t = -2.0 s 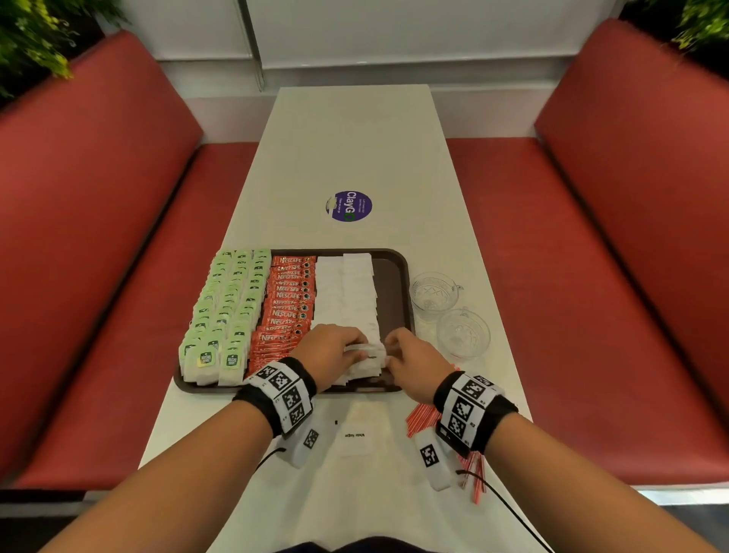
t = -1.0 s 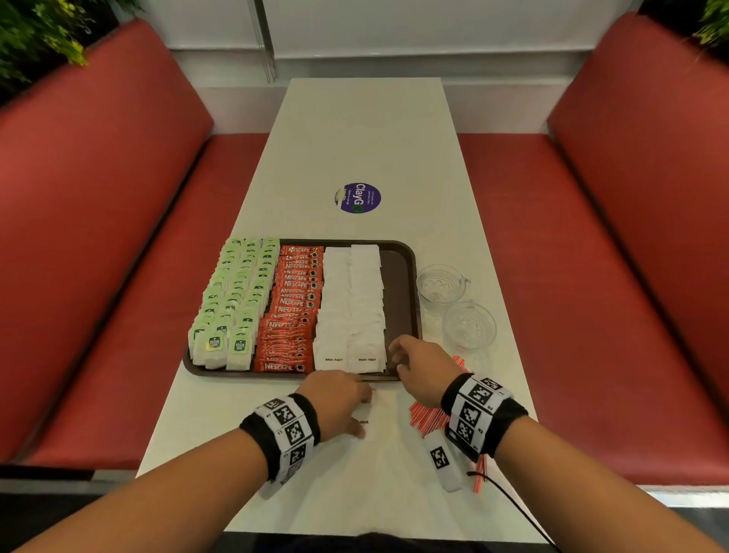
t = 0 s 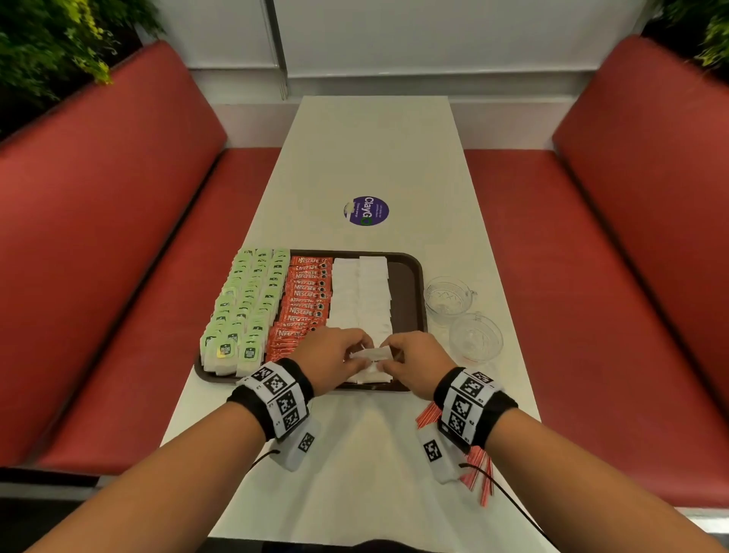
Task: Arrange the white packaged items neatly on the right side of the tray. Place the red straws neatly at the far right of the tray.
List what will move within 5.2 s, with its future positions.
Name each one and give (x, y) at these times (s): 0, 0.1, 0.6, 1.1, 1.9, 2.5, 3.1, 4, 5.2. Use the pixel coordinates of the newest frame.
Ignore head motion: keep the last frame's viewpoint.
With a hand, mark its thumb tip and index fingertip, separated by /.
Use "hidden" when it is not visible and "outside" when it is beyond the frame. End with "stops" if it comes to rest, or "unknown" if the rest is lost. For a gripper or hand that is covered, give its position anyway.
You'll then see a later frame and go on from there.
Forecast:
bunch of red straws: (431, 415) (431, 415) (431, 415) (431, 415) (476, 428) (441, 427) (434, 413) (431, 354) (374, 360)
bunch of red straws: (477, 469) (477, 469) (477, 469) (477, 469) (483, 470) (445, 446) (430, 442) stops
left hand: (368, 360)/(372, 348) (360, 357)/(360, 351) (344, 362)/(348, 347) (366, 366)/(359, 344) (492, 458)/(457, 394) (433, 428)/(425, 415) (415, 414)/(420, 405) (423, 361)/(417, 351) (392, 372)/(373, 364)
right hand: (376, 362)/(379, 359) (372, 362)/(380, 354) (379, 376)/(387, 347) (403, 376)/(399, 365) (478, 448)/(469, 386) (444, 433)/(448, 421) (440, 415)/(435, 410) (427, 336)/(431, 352) (380, 333)/(390, 344)

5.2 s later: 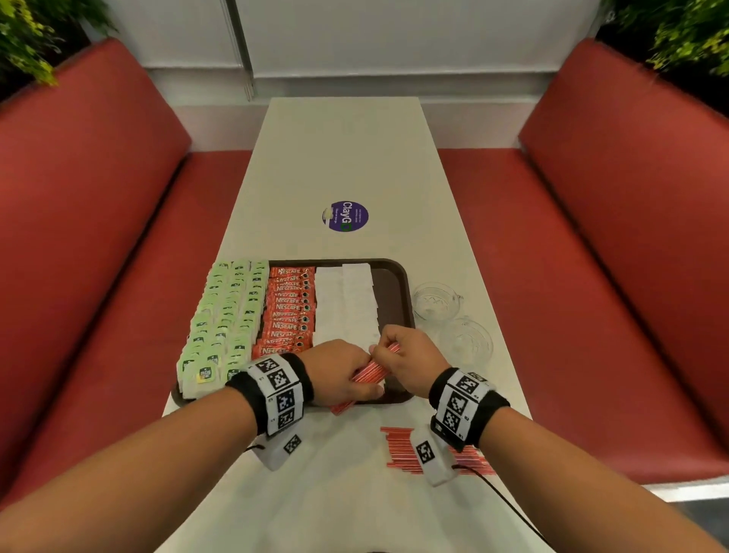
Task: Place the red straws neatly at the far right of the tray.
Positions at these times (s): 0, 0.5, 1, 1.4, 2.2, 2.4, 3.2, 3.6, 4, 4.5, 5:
bunch of red straws: (367, 375) (362, 320) (385, 311) (390, 313) (383, 306) stops
bunch of red straws: (427, 450) (427, 450) (427, 450) (427, 450) (427, 450) (434, 450) (437, 438) (435, 432) (429, 403) (414, 362) (398, 355)
left hand: (386, 386)/(365, 379) (371, 327)/(352, 333) (395, 314)/(378, 315) (398, 311)/(378, 306) (422, 375)/(414, 355) (430, 458)/(418, 422) (428, 440)/(418, 429) (423, 434)/(416, 427) (428, 413)/(416, 411) (422, 374)/(417, 357) (421, 371)/(409, 346)
right hand: (371, 347)/(382, 357) (413, 375)/(420, 358) (405, 387)/(408, 386) (402, 385)/(408, 384) (423, 428)/(423, 399) (452, 469)/(441, 418) (458, 446)/(451, 439) (459, 439)/(448, 431) (433, 417)/(434, 409) (421, 347)/(427, 368) (403, 328)/(404, 348)

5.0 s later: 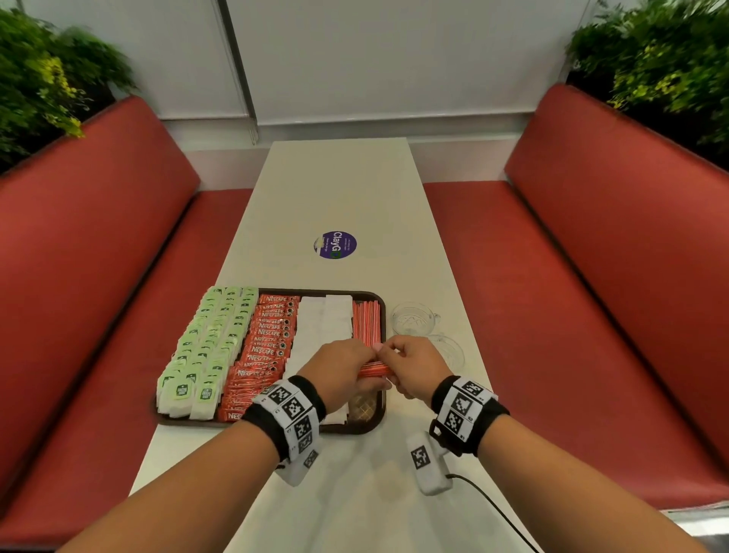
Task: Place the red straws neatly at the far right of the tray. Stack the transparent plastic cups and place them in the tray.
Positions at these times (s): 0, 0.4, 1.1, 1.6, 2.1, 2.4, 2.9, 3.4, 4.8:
bunch of red straws: (375, 368) (367, 350) (363, 399) (368, 362) (366, 389) (363, 381) stops
brown tray of packets: (277, 357) (277, 357) (277, 357) (278, 358) (280, 358) (282, 360) (289, 359) (293, 313) (292, 300)
transparent plastic cup: (412, 320) (412, 320) (412, 320) (412, 320) (412, 320) (412, 320) (412, 320) (412, 320) (413, 305)
left hand: (391, 380)/(383, 359) (360, 324)/(364, 333) (374, 405)/(357, 413) (372, 381)/(360, 380) (363, 375)/(352, 373) (291, 386)/(270, 338) (208, 419)/(185, 356) (232, 364)/(199, 315) (412, 326)/(407, 282)
right hand: (375, 341)/(378, 360) (368, 329)/(377, 347) (365, 353)/(369, 365) (383, 395)/(388, 383) (375, 406)/(384, 381) (341, 428)/(376, 363) (331, 426)/(372, 344) (352, 373)/(376, 310) (439, 373)/(428, 317)

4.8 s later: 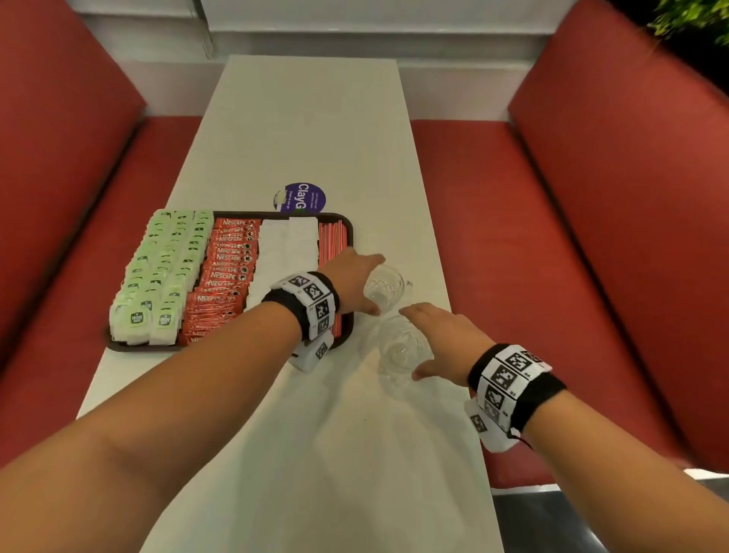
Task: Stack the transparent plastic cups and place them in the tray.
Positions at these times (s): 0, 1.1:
transparent plastic cup: (385, 287) (373, 232)
transparent plastic cup: (403, 345) (369, 283)
left hand: (381, 314)/(380, 258) (366, 251)/(368, 208)
right hand: (409, 376)/(401, 306) (345, 303)/(387, 274)

